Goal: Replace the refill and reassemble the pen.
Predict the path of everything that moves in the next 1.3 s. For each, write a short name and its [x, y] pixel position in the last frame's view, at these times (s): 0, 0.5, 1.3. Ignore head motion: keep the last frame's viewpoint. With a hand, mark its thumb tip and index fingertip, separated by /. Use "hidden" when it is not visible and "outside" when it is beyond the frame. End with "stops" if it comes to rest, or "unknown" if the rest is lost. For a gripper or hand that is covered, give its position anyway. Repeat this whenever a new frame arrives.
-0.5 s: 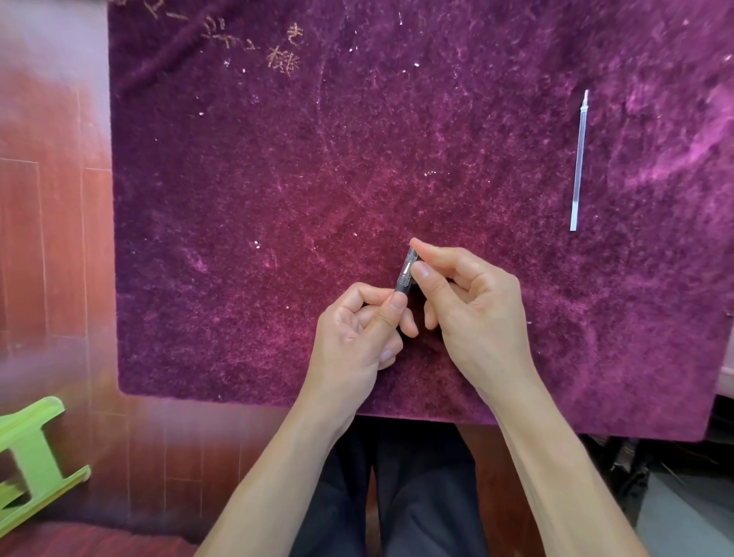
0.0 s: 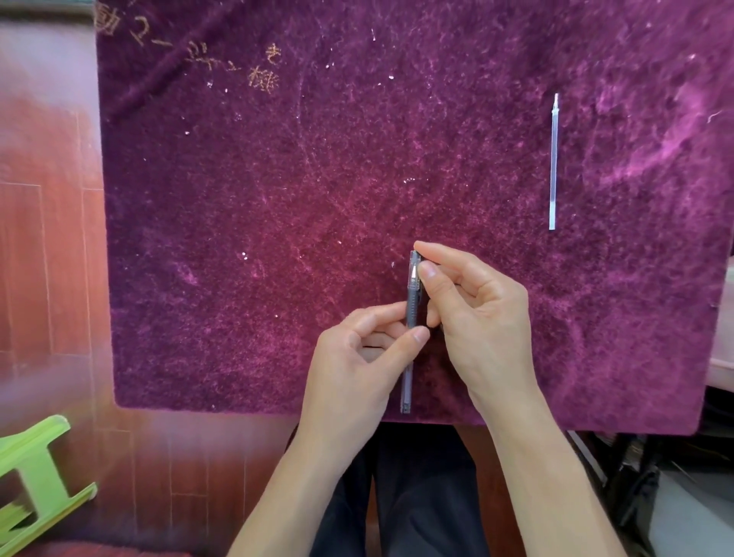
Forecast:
black capped pen: [411, 331] [414, 250] [394, 148]
left hand: [419, 332]/[416, 306] [428, 248]/[417, 236] [402, 144]/[385, 128]
right hand: [429, 270]/[421, 247] [467, 252]/[461, 255] [511, 291]/[490, 300]

